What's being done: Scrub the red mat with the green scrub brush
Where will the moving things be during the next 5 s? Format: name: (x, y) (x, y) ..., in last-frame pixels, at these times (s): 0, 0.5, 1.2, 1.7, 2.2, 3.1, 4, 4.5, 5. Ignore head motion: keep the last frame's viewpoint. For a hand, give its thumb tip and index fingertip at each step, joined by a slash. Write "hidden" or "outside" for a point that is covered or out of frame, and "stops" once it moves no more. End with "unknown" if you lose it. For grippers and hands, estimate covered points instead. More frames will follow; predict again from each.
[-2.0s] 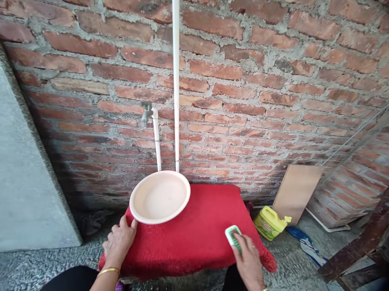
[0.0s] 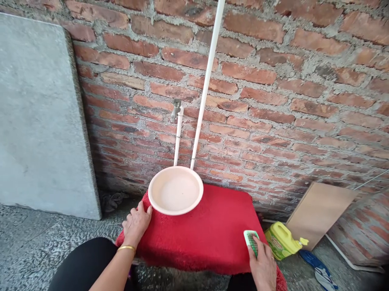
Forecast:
green scrub brush: (253, 244) (186, 237) (206, 230) (238, 229) (193, 236) (205, 229) (227, 223) (209, 208) (244, 227)
right hand: (249, 243)/(249, 235) (188, 243)/(184, 232) (206, 236)/(205, 227) (236, 230)/(237, 223) (194, 243)/(192, 232) (205, 235)/(205, 226) (225, 224)/(227, 219) (208, 211)/(209, 205) (243, 228)/(247, 223)

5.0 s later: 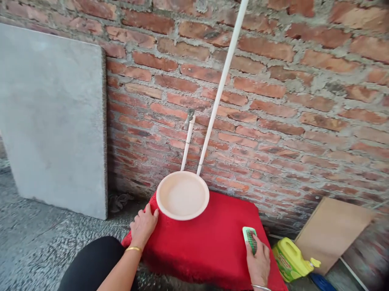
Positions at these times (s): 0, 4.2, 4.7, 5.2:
green scrub brush: (250, 240) hidden hidden (243, 228)

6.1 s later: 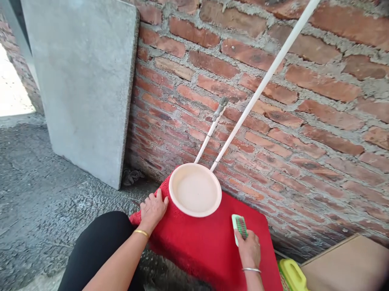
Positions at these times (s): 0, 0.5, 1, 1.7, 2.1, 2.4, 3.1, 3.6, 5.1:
green scrub brush: (240, 229) (245, 221) (226, 205) (223, 234) (232, 242) (260, 264) (275, 289) (203, 256) (280, 285)
right hand: (239, 230)/(242, 233) (244, 220)/(249, 225) (226, 206)/(230, 206) (224, 237)/(227, 235) (230, 246)/(235, 246) (256, 263)/(260, 268) (274, 287)/outside (202, 262)/(207, 252) (278, 283)/(279, 287)

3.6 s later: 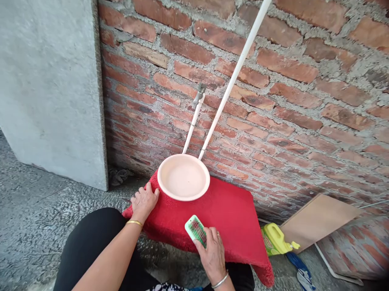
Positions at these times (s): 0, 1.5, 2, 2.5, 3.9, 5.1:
green scrub brush: (197, 232) (261, 242) (183, 221) (261, 239) (185, 222) (214, 225)
left hand: (156, 188)/(149, 185) (157, 188)/(149, 185) (157, 189)/(149, 185) (157, 188)/(149, 184) (157, 188)/(149, 184) (165, 192)/(166, 182)
right hand: (196, 237)/(200, 229) (260, 240)/(261, 243) (184, 226)/(187, 218) (259, 237)/(263, 241) (187, 227)/(190, 221) (223, 224)/(223, 215)

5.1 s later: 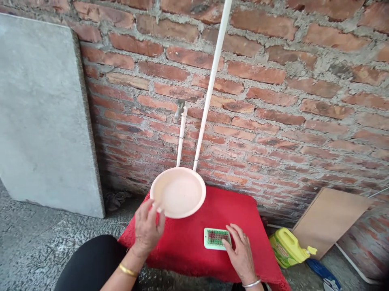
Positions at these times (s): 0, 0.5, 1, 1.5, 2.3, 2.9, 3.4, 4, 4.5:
green scrub brush: (217, 239) (216, 238) (215, 204) (222, 201) (227, 197) (248, 215) (229, 212) (226, 203) (225, 205)
left hand: (159, 211)/(159, 200) (208, 249)/(217, 229) (214, 209)/(212, 198) (223, 206)/(218, 197) (228, 201)/(222, 197) (249, 219)/(244, 211) (229, 221)/(225, 210) (226, 209)/(222, 203) (224, 211)/(220, 205)
right hand: (226, 237)/(225, 227) (246, 237)/(252, 230) (246, 236)/(249, 230) (246, 237)/(249, 231) (247, 237)/(250, 232) (249, 237)/(251, 232) (250, 237)/(252, 232) (268, 244)/(267, 237) (268, 243)/(267, 238)

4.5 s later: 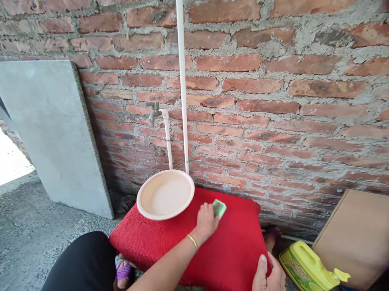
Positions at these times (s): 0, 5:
green scrub brush: (218, 210) (183, 250)
left hand: (216, 216)/(213, 210) (176, 261)/(176, 244)

